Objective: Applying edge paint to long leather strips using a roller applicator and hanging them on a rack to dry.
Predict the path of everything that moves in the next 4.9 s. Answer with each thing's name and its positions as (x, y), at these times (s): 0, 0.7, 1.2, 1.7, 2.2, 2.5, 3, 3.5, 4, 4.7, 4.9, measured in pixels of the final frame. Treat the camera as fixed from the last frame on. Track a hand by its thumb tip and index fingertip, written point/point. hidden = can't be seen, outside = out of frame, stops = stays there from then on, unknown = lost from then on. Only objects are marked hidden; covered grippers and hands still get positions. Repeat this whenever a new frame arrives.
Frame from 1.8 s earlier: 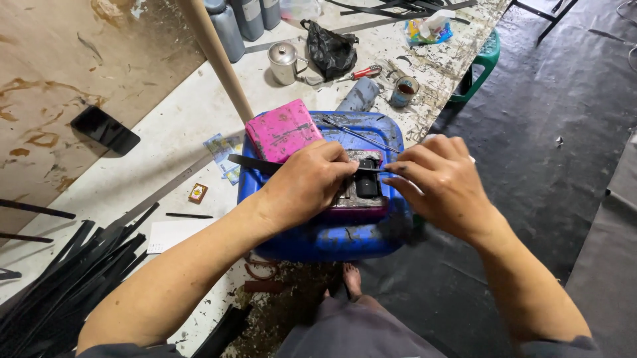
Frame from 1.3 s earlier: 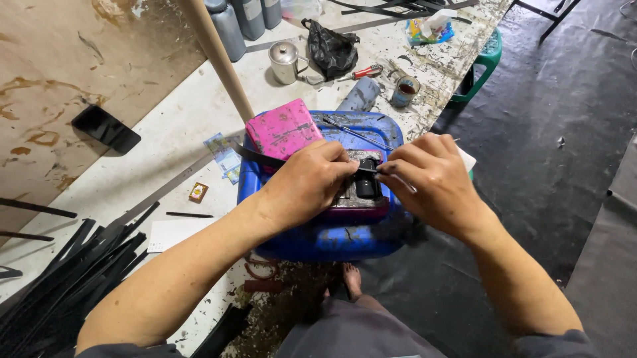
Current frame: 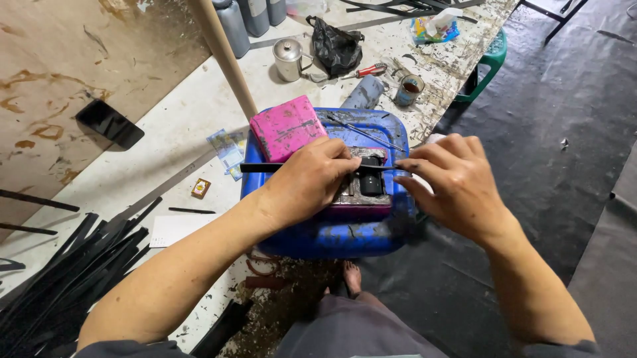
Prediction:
long black leather strip: (366, 168) (388, 170) (385, 169) (410, 171) (440, 169) (472, 173) (523, 211) (545, 273) outside outside outside
left hand: (348, 169)/(358, 170) (348, 170)/(354, 175) (348, 167)/(352, 173) (365, 169)/(373, 174) (379, 163)/(397, 157) (414, 165)/(422, 144) (502, 196)/(497, 219) (533, 275)/(526, 275) outside outside outside
right hand: (396, 174)/(401, 168) (411, 170)/(419, 176) (405, 166)/(412, 173) (432, 169)/(441, 178) (453, 167)/(468, 173) (479, 175)/(500, 184) (524, 223)/(541, 225) (540, 285)/(556, 277) (629, 346)/outside outside outside

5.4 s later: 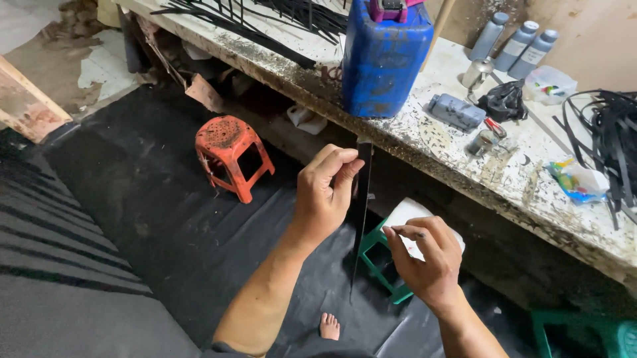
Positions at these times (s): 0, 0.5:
long black leather strip: (360, 219) (368, 286)
small thin applicator stick: (406, 232) (425, 296)
left hand: (358, 161)/(359, 163) (363, 229)/(362, 233)
right hand: (386, 227)/(399, 232) (398, 291)/(413, 295)

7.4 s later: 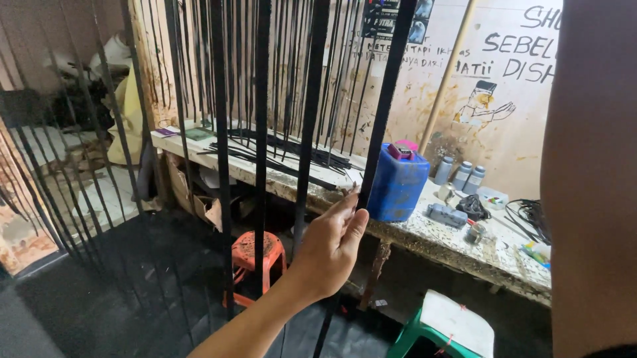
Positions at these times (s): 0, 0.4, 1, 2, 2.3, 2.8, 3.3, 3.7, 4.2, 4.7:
long black leather strip: (376, 149) (371, 166) (361, 212) hidden hidden hidden hidden hidden hidden hidden
small thin applicator stick: hidden hidden hidden (499, 293) (453, 246) (399, 204) (369, 182) hidden hidden hidden
left hand: (366, 214)/(356, 188) (362, 219)/(354, 186) (338, 264)/(325, 214) (470, 281)/(467, 278) (435, 232)/(434, 235) (390, 204)/(390, 208) (358, 187)/(358, 187) (330, 179)/(331, 178) (316, 172)/(317, 172) (326, 163)/(328, 162)

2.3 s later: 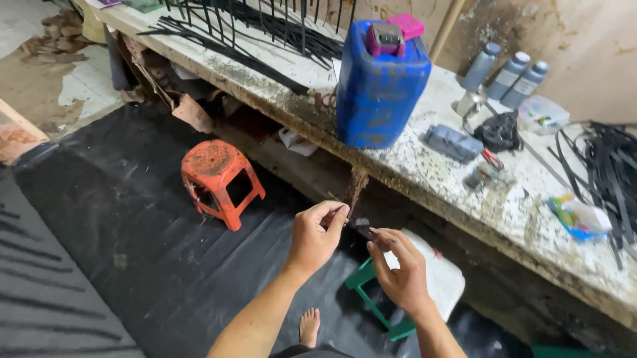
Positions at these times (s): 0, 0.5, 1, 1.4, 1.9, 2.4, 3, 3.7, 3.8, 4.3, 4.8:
long black leather strip: hidden hidden hidden hidden hidden (251, 23) outside outside outside (271, 3) (319, 8)
small thin applicator stick: (374, 233) (336, 137) (321, 89) hidden hidden hidden hidden hidden hidden hidden hidden
left hand: (346, 209)/(348, 212) (324, 136)/(325, 141) (302, 96)/(305, 96) (283, 78)/(286, 75) (274, 64)/(277, 63) (288, 50)/(291, 47) (309, 21)/(312, 20) (317, 12)/(322, 12) (318, 7)/(323, 8) (321, 12)/(322, 4) (315, 4)/(318, 5)
right hand: (371, 245)/(373, 237) (340, 142)/(342, 140) (317, 94)/(319, 95) (296, 77)/(300, 78) (300, 98)/(303, 96) (301, 70)/(304, 70) (315, 32)/(321, 33) (322, 21)/(328, 21) (319, 18)/(323, 19) (317, 15)/(315, 23) (332, 10)/(330, 17)

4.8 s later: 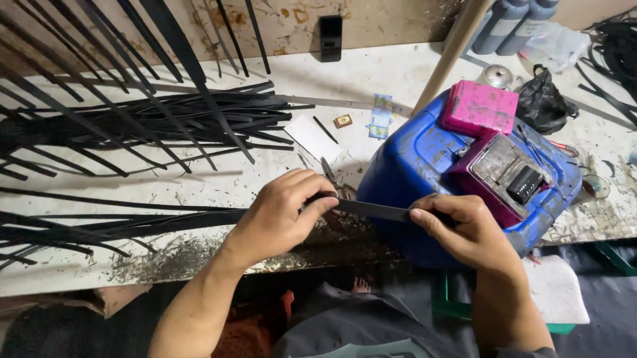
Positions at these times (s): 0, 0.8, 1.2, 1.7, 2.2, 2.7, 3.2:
long black leather strip: (363, 209) (446, 207) (464, 205) (452, 187) (485, 160) (498, 155) (494, 159)
left hand: (349, 207)/(351, 201) (439, 211)/(448, 204) (436, 199)/(447, 192) (445, 181)/(451, 178) (458, 145)/(461, 141) (488, 152)/(497, 147) (483, 155)/(492, 149)
right hand: (407, 211)/(404, 218) (479, 212)/(470, 215) (523, 224)/(511, 222) (487, 206)/(491, 204) (531, 201)/(541, 198) (535, 177)/(536, 178) (520, 176)/(519, 175)

